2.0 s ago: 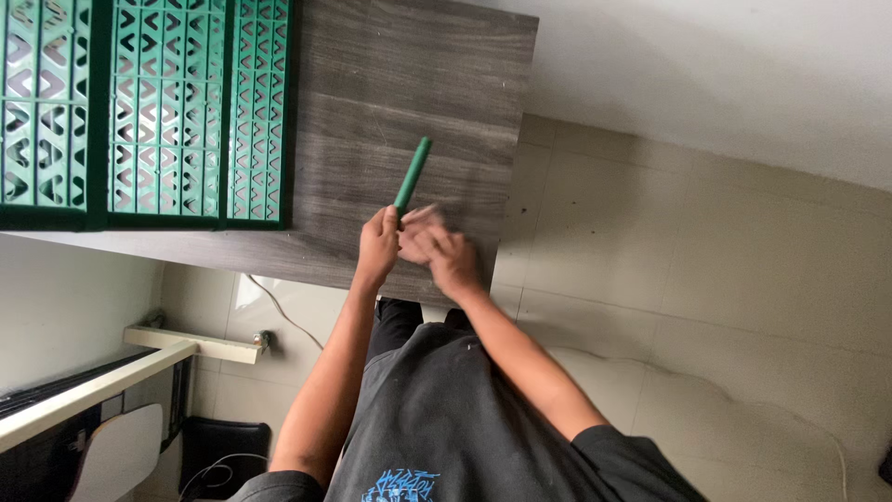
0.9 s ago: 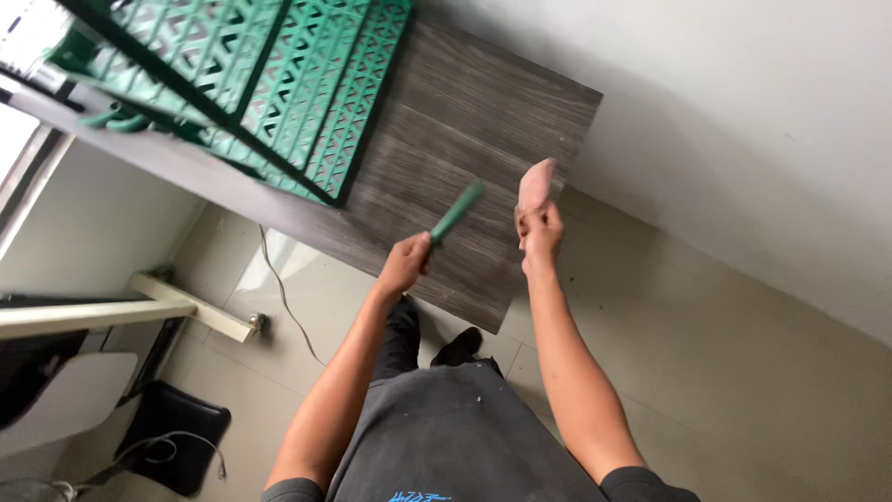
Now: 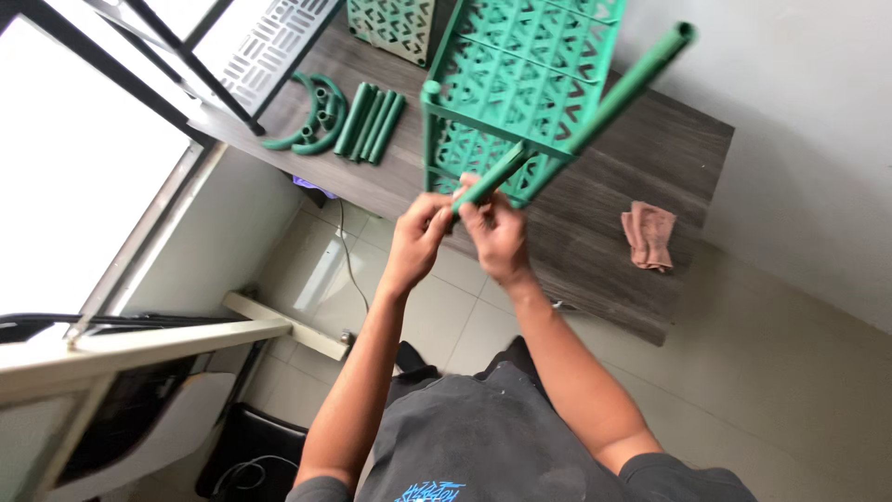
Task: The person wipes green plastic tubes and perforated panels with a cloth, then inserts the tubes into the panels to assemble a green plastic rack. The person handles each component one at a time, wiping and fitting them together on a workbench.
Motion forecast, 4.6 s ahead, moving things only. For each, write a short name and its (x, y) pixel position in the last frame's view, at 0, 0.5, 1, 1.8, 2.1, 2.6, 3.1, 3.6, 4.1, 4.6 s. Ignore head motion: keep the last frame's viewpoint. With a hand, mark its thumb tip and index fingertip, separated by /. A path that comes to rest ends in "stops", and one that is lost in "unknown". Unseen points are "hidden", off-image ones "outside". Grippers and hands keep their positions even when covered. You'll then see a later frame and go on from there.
green plastic tube: (488, 183) (492, 27) (480, 69) (496, 81) (476, 62) (471, 76) (483, 56) (466, 76) (474, 70) (533, 137)
green perforated plastic rack: (516, 84) (516, 84) (516, 84) (516, 84) (516, 84) (516, 84) (516, 84) (516, 84) (516, 84) (561, 74)
left hand: (449, 213)/(457, 208) (403, 73)/(409, 63) (421, 27)/outside (454, 47)/(467, 19) (451, 39)/(466, 18) (445, 42)/(468, 31) (471, 2)/(474, 30) (445, 17)/(451, 62) (432, 28)/(468, 63) (419, 54)/(436, 57)
right hand: (466, 207)/(469, 183) (452, 50)/(466, 11) (431, 71)/(439, 43) (450, 94)/(454, 83) (442, 88)/(447, 72) (443, 86)/(452, 72) (445, 95)/(461, 92) (466, 112)/(470, 121) (501, 152)/(520, 148) (487, 158)/(482, 145)

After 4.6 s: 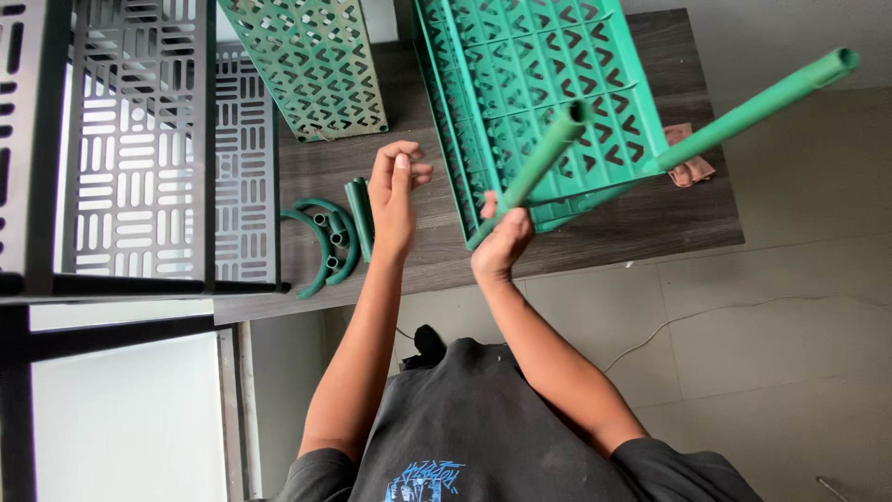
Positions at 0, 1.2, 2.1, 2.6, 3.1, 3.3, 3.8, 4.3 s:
green plastic tube: (541, 160) (842, 84) outside outside outside stops
pink cloth: (687, 156) (687, 156) (687, 156) (642, 149) (455, 187) (404, 211) (603, 187) (483, 193)
green perforated plastic rack: (541, 91) (571, 55) (509, 29) (512, 33) (552, 82) stops
left hand: (401, 158)/(416, 149) (406, 67)/(407, 59) (454, 61)/(430, 53) (461, 68)/(433, 54) (422, 107)/(411, 91) (384, 190)/(389, 173) (408, 237)/(415, 230) (440, 237)/(445, 233)
right hand: (520, 214)/(499, 197) (787, 122)/(726, 144) (677, 96)/(673, 95) (623, 180)/(637, 152) (468, 217)/(459, 190) (413, 238)/(404, 222) (576, 176)/(570, 177) (487, 213)/(485, 188)

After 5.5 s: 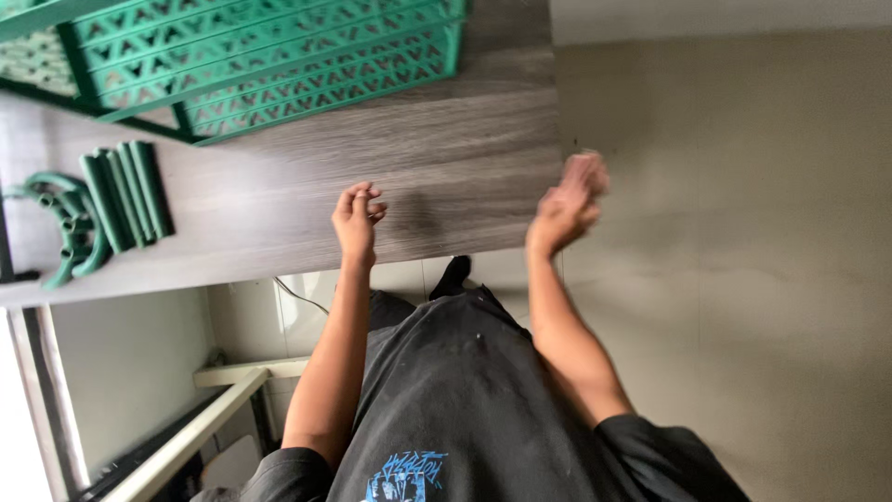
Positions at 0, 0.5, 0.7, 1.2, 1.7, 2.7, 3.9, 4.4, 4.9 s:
pink cloth: (580, 181) (443, 175) (475, 156) (238, 142) (461, 103) (506, 157) (482, 107) (452, 115) (452, 83)
green plastic tube: (155, 188) (155, 188) (155, 188) (155, 188) (155, 188) (155, 188) (199, 145) (314, 114) (409, 129)
left hand: (363, 190)/(370, 185) (250, 229)/(257, 220) (224, 233)/(231, 225) (212, 207)/(220, 200) (310, 179)/(319, 176) (317, 197)/(324, 190) (246, 178)/(242, 176) (336, 159)/(344, 158) (408, 165)/(401, 156)
right hand: (567, 186)/(585, 163) (416, 173)/(411, 175) (435, 143)/(427, 144) (266, 173)/(251, 142) (461, 124)/(468, 103) (474, 167)/(484, 142) (361, 153)/(361, 143) (457, 143)/(462, 109) (465, 116)/(459, 90)

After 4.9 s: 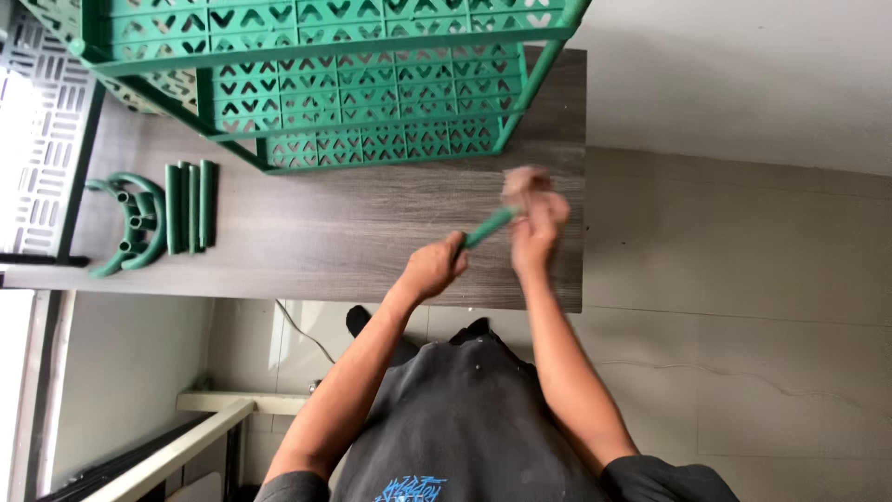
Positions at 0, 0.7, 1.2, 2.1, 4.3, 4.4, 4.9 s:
pink cloth: (527, 192) (559, 215) (546, 215) (450, 228) (453, 234) (450, 232) (509, 219)
green plastic tube: (486, 229) (509, 184) (513, 189) (419, 169) (413, 207) (414, 208) (367, 161)
left hand: (466, 248)/(460, 238) (480, 208)/(477, 219) (492, 221)/(498, 201) (437, 190)/(443, 183) (417, 218)/(421, 211) (415, 219)/(418, 211) (399, 193)/(399, 175)
right hand: (525, 216)/(526, 194) (580, 216)/(565, 213) (562, 225)/(542, 225) (461, 244)/(454, 231) (458, 246)/(457, 233) (458, 249)/(451, 235) (442, 211)/(452, 184)

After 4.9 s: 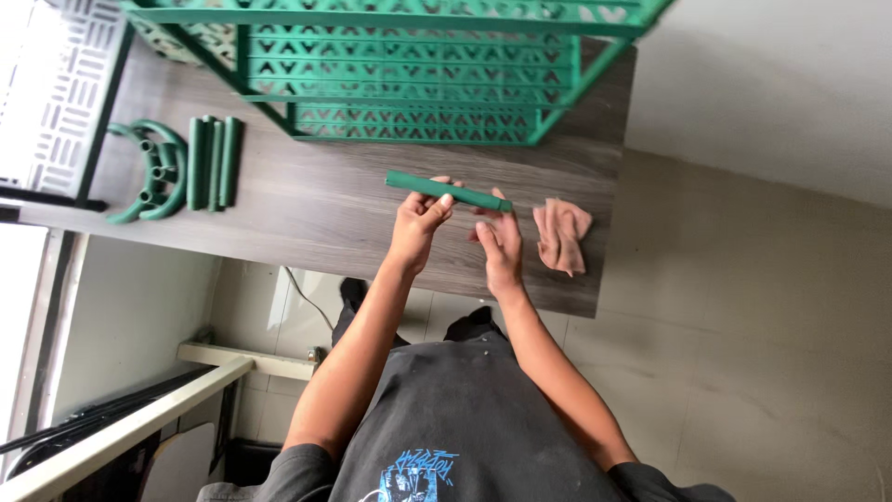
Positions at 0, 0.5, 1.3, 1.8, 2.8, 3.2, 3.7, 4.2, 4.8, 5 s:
green plastic tube: (449, 192) (393, 129) outside outside outside outside outside outside outside outside
left hand: (443, 201)/(444, 182) (339, 150)/(346, 135) outside (262, 11)/outside outside/(284, 10) outside outside outside/(276, 9) outside outside
right hand: (484, 224)/(496, 197) (413, 129)/(411, 112) (274, 37)/outside (282, 54)/(279, 21) (298, 80)/(305, 63) (292, 78)/(307, 73) (298, 82)/(308, 77) (302, 84)/(310, 78) (295, 83)/(306, 78) (293, 85)/(302, 79)

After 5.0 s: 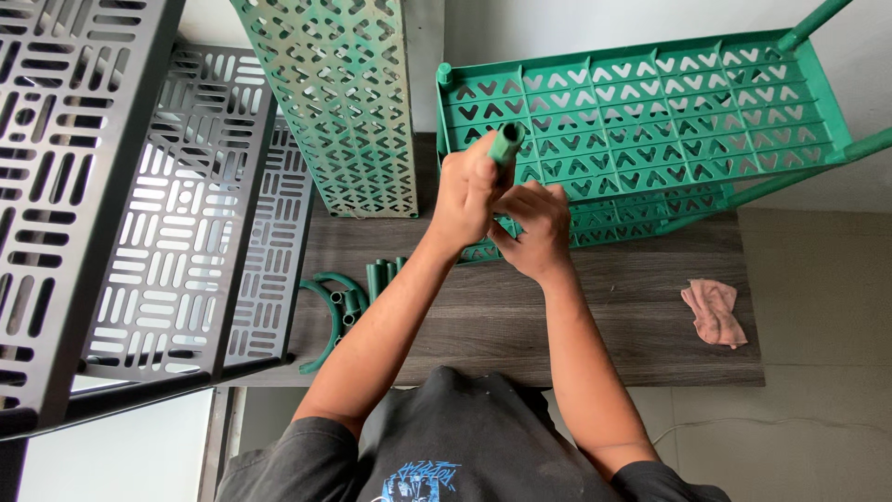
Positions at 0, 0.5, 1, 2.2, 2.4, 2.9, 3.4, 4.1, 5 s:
green plastic tube: (871, 144) (871, 144) (871, 144) (871, 144) (871, 144) (871, 144) (871, 144) (871, 144) outside
green perforated plastic rack: (637, 134) (637, 134) (637, 134) (637, 134) (637, 134) (637, 134) (637, 134) (637, 134) (678, 156)
green plastic tube: (495, 167) (498, 169) (480, 150) (505, 150) (511, 159) (503, 163) (515, 150) (489, 140) (604, 150)
left hand: (477, 153)/(498, 163) (483, 147)/(495, 192) (478, 149)/(493, 157) (533, 121)/(519, 122) (532, 133)/(522, 159) (510, 138)/(516, 168) (519, 123)/(527, 152) (486, 119)/(499, 146) (458, 132)/(496, 121)
right hand: (480, 218)/(492, 213) (480, 217)/(483, 208) (486, 215)/(496, 210) (504, 208)/(499, 200) (497, 211)/(501, 195) (495, 208)/(500, 195) (514, 206)/(523, 192) (499, 196)/(487, 184) (575, 206)/(542, 211)

